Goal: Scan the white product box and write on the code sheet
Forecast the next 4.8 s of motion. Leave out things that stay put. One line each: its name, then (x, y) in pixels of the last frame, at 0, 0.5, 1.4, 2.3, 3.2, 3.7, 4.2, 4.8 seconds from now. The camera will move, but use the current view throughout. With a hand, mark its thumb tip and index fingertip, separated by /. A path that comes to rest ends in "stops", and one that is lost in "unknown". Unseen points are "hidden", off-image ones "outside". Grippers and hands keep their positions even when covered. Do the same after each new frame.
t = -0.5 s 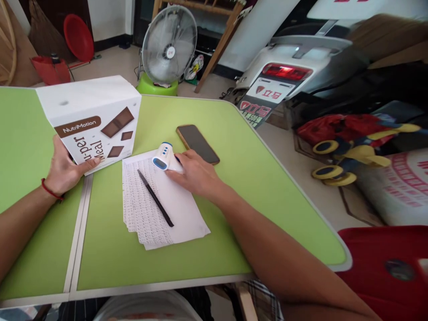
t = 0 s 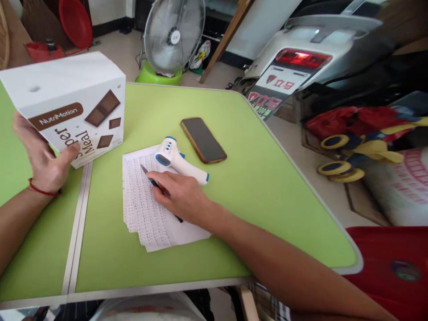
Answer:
black pen: (161, 192) (175, 185) (188, 187) stops
right hand: (156, 186)/(146, 180) (153, 184)/(157, 170) (157, 174)/(155, 174) (158, 174)/(156, 176) (159, 176)/(158, 177) stops

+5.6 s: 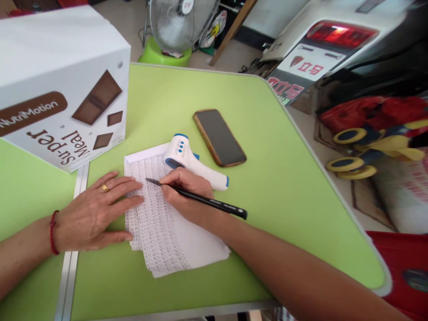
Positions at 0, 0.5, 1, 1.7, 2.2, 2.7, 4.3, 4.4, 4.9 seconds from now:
white NutriMotion product box: (67, 87) (67, 87) (67, 87) (67, 87) (67, 87) (67, 87) (96, 138) (103, 140) (105, 139)
white and blue handheld thermometer-style scanner: (192, 162) (192, 162) (192, 162) (192, 162) (192, 162) (192, 162) (179, 226) (176, 235) (155, 216)
left hand: (137, 235)/(145, 201) (135, 235)/(143, 201) (136, 234)/(144, 200) (135, 236)/(143, 201) (135, 235)/(143, 201) (136, 236)/(144, 201) (91, 175)/(74, 140) (95, 180)/(81, 144) (98, 180)/(84, 145)
right hand: (165, 187)/(162, 189) (167, 187)/(165, 189) (168, 186)/(166, 190) (166, 188)/(164, 191) (169, 187)/(168, 190) (169, 187)/(167, 193) (159, 235)/(162, 219) (152, 250)/(156, 235) (141, 225)/(147, 221)

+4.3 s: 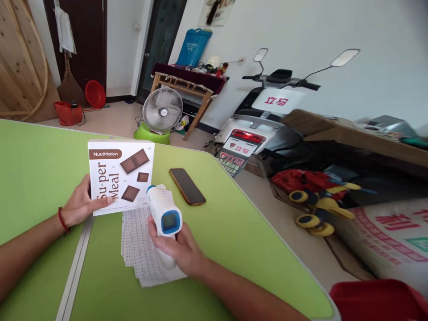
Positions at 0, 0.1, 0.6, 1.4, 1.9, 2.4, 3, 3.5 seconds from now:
white NutriMotion product box: (120, 177) (124, 178) (125, 178) (129, 180) (130, 178) stops
white and blue handheld thermometer-style scanner: (165, 220) (163, 223) (152, 222) (146, 226) stops
left hand: (113, 198)/(103, 177) (115, 201)/(107, 180) (118, 201)/(108, 181) (121, 205)/(115, 184) stops
right hand: (154, 235)/(156, 229) (150, 242)/(152, 238) (143, 233)/(146, 236) (135, 243)/(138, 239) stops

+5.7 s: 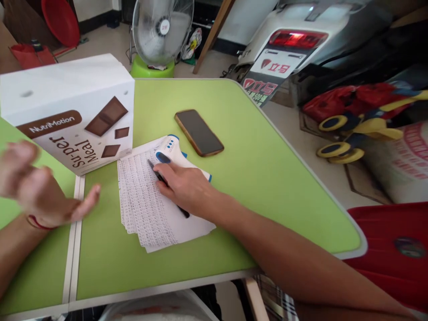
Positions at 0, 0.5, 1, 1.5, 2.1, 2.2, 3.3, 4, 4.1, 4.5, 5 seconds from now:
black pen: (168, 187) (188, 179) (190, 174) (186, 177) stops
right hand: (159, 180)/(156, 174) (158, 169)/(154, 170) (155, 179)/(152, 178) (152, 179)/(148, 181) (153, 181)/(149, 182) (153, 180)/(149, 182) (154, 181)/(151, 185) stops

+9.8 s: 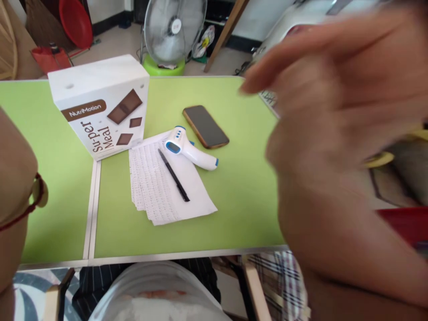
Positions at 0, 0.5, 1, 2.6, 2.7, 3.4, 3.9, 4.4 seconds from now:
white NutriMotion product box: (104, 107) (105, 106) (107, 103) (140, 126) (140, 126) (140, 127) (120, 106) (105, 102)
white and blue handheld thermometer-style scanner: (189, 150) (183, 145) (211, 131) (172, 181) (172, 181) (170, 182) (204, 145) (186, 144)

